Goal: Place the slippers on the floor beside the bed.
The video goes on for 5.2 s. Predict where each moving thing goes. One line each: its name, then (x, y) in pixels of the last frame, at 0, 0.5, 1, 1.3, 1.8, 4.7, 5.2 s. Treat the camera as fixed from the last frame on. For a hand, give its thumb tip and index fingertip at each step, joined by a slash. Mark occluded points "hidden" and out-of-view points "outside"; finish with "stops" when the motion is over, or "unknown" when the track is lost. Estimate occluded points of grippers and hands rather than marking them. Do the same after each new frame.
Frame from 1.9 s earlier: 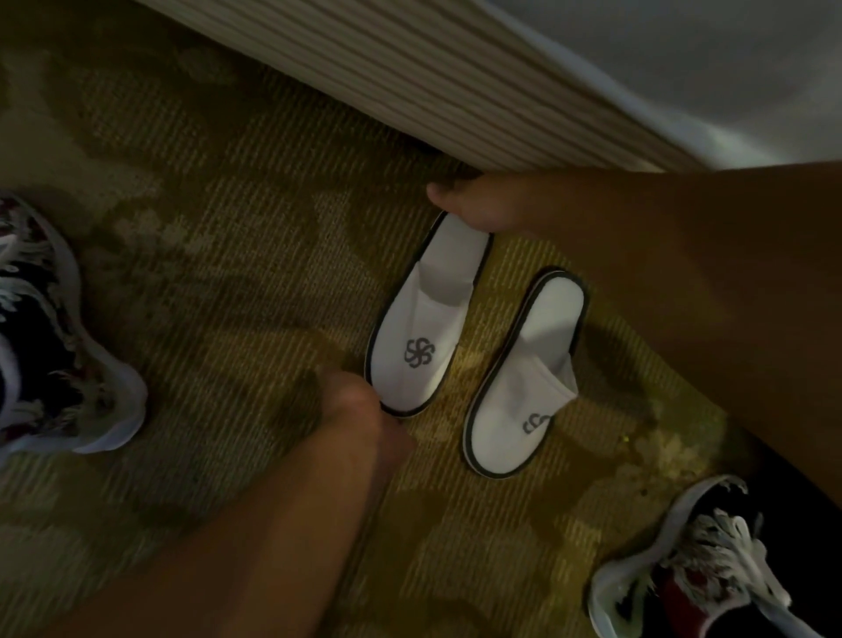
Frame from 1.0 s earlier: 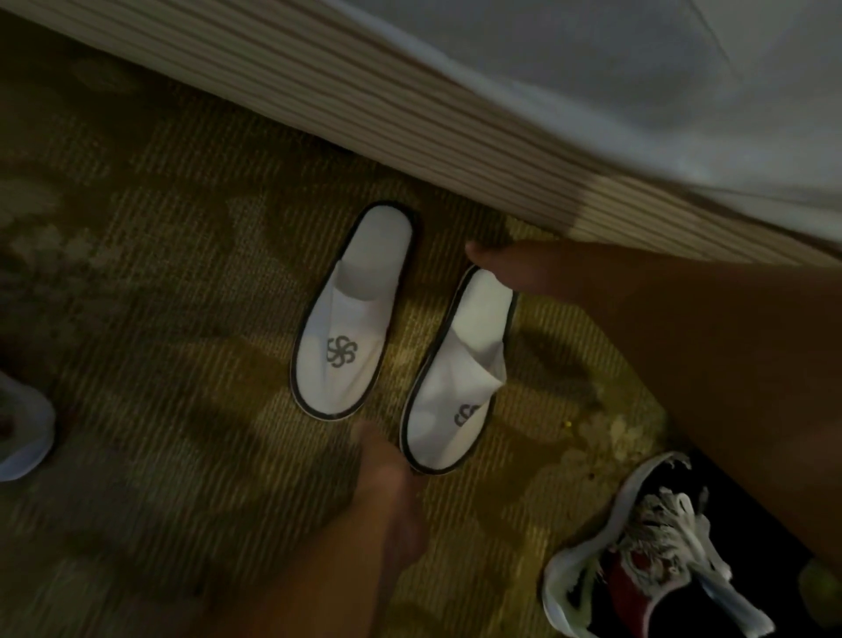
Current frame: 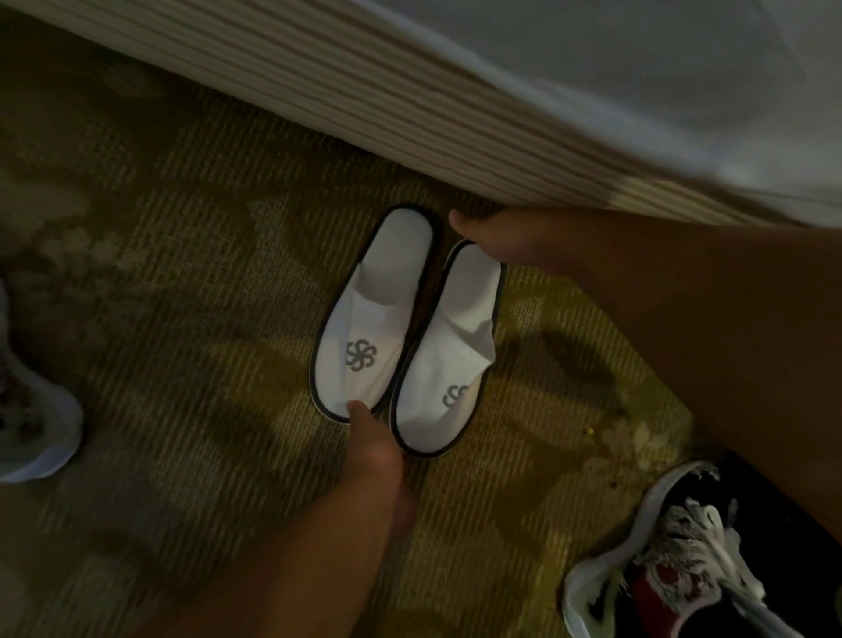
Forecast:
white slipper with black trim: (374, 313) (372, 312) (369, 311) (369, 312) (371, 311) (368, 306) (376, 277)
left hand: (363, 394)/(407, 424) (357, 386)/(412, 414) (353, 386)/(408, 416) (347, 393)/(399, 423) (344, 388)/(395, 411) (345, 393)/(382, 418) outside/(280, 489)
right hand: (544, 211)/(477, 195) (433, 198)/(467, 172) (424, 199)/(467, 176) (424, 202)/(463, 180) (412, 213)/(441, 229) (429, 234)/(457, 248) unknown

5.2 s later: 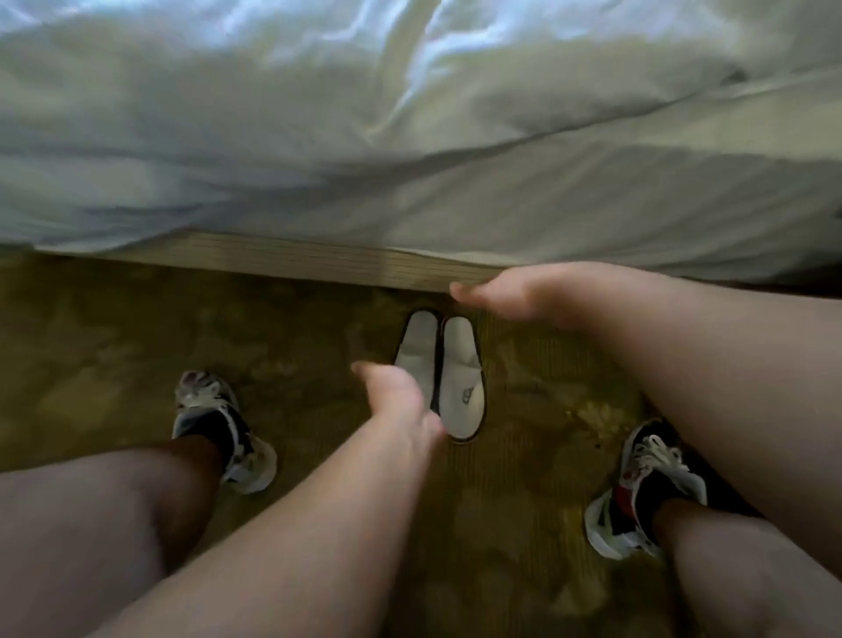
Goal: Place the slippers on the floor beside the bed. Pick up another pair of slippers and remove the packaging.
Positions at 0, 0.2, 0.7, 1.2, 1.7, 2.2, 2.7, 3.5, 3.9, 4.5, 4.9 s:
left hand: (366, 355)/(398, 377) (345, 314)/(371, 353) unknown
right hand: (446, 281)/(479, 285) (465, 271)/(500, 261) unknown

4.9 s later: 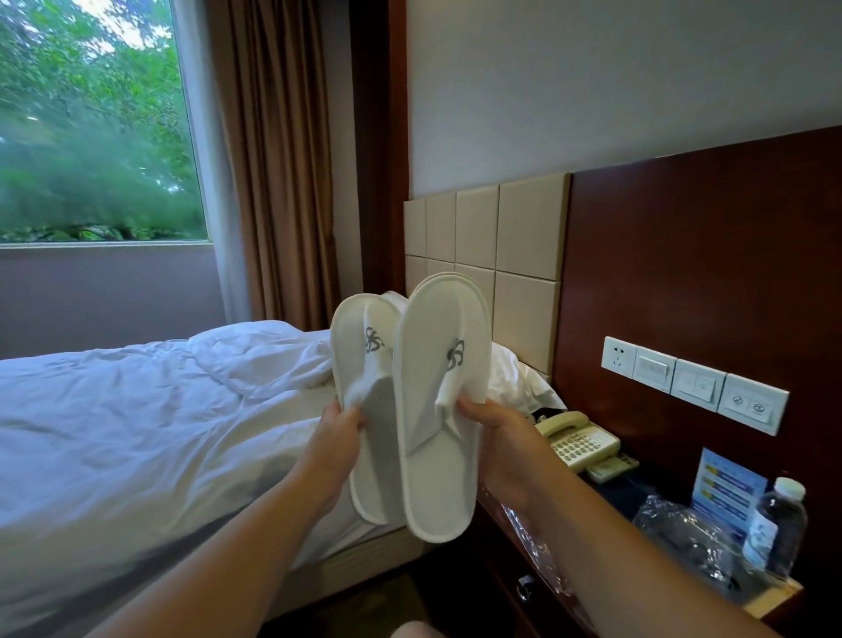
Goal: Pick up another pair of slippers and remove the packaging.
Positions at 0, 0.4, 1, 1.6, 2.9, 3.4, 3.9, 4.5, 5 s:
all-white slipper with gray logo: (441, 405) (435, 390) (366, 375) (380, 380) (383, 360) (379, 361) (342, 363) (322, 369) (314, 379)
all-white slipper with gray logo: (368, 406) (403, 395) (459, 376) (455, 383) (431, 355) (430, 356) (430, 372) (422, 393) (400, 405)
left hand: (362, 406)/(366, 388) (393, 384)/(407, 373) (355, 389)/(343, 378) (385, 397)/(371, 375) (384, 347)/(387, 322) (377, 355)/(385, 376) (381, 386)/(369, 382) (381, 359)/(354, 323) (358, 359)/(340, 385)
right hand: (454, 401)/(434, 393) (442, 383)/(427, 379) (463, 414)/(470, 388) (451, 408)/(456, 388) (383, 367)/(391, 348) (385, 378)/(397, 349) (430, 381)/(463, 356) (449, 369)/(463, 362) (373, 405)/(350, 393)

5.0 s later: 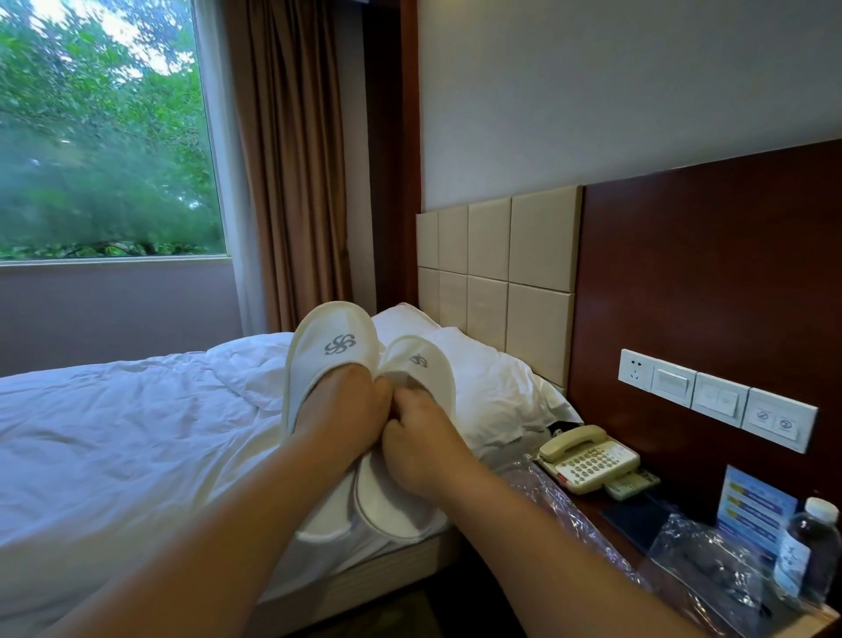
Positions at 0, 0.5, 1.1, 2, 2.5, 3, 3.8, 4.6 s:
all-white slipper with gray logo: (330, 395) (328, 384) (312, 409) (317, 374) (331, 370) (335, 372) (380, 432) (325, 447)
all-white slipper with gray logo: (414, 421) (433, 391) (422, 401) (412, 370) (415, 366) (420, 364) (395, 335) (352, 346)
left hand: (373, 375)/(355, 400) (378, 388)/(352, 412) (344, 415)/(328, 408) (333, 399)/(318, 381) (339, 394)/(336, 403) (356, 401)/(358, 399) (254, 329)/(288, 384) (208, 338)/(228, 397)
right hand: (388, 421)/(365, 409) (384, 380)/(375, 348) (395, 392)/(398, 381) (402, 382)/(401, 379) (341, 391)/(375, 377) (370, 373)/(382, 367) (365, 361)/(359, 346) (321, 376)/(303, 366)

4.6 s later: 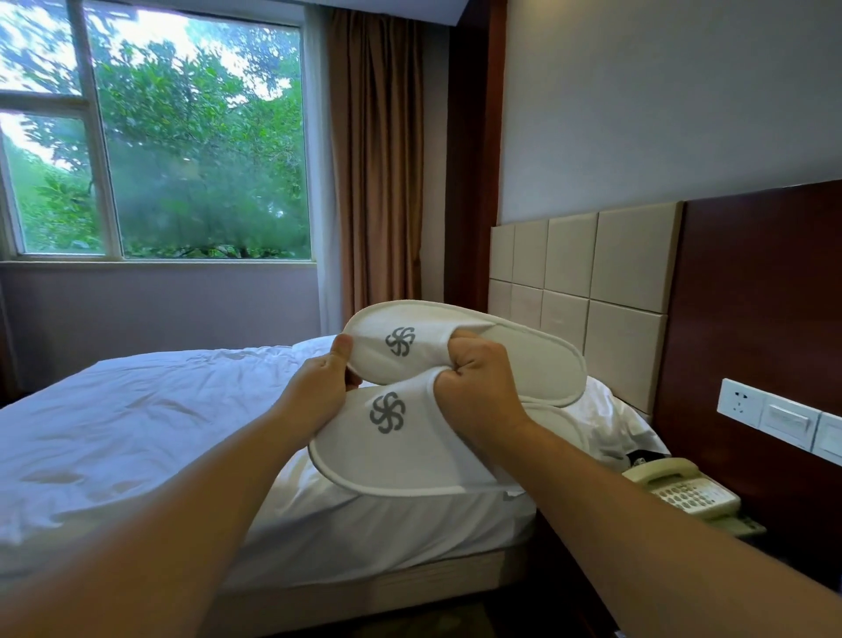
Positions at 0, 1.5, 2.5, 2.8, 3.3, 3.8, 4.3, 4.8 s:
all-white slipper with gray logo: (441, 438) (248, 374) (105, 83) outside outside outside outside outside
all-white slipper with gray logo: (463, 350) (251, 323) (103, 37) outside outside outside outside outside
left hand: (338, 333)/(351, 385) (168, 321)/(180, 337) outside/(5, 18) outside outside outside outside outside
right hand: (439, 374)/(423, 364) (257, 345)/(255, 341) (115, 67)/(114, 57) outside outside outside outside outside

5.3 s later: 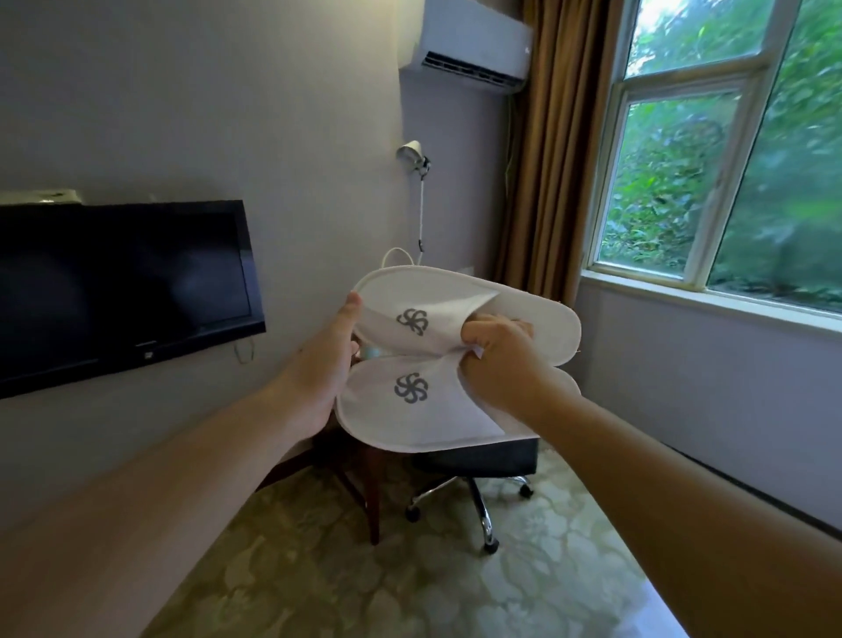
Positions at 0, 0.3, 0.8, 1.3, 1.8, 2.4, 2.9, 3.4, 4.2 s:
all-white slipper with gray logo: (451, 401) (489, 344) (558, 300) (628, 301) (713, 292) (755, 280) (812, 288) outside outside
all-white slipper with gray logo: (464, 316) (500, 279) (574, 252) (654, 260) (736, 256) (778, 249) outside outside outside
left hand: (354, 294)/(370, 314) (421, 261)/(431, 284) (511, 229)/(510, 248) (599, 237)/(613, 253) (680, 238)/(693, 248) (724, 235)/(735, 250) (797, 245)/(805, 257) outside outside
right hand: (465, 351)/(450, 346) (503, 306)/(489, 303) (578, 273)/(572, 278) (654, 282)/(652, 284) (741, 275)/(737, 278) (780, 266)/(777, 267) outside/(836, 275) outside outside

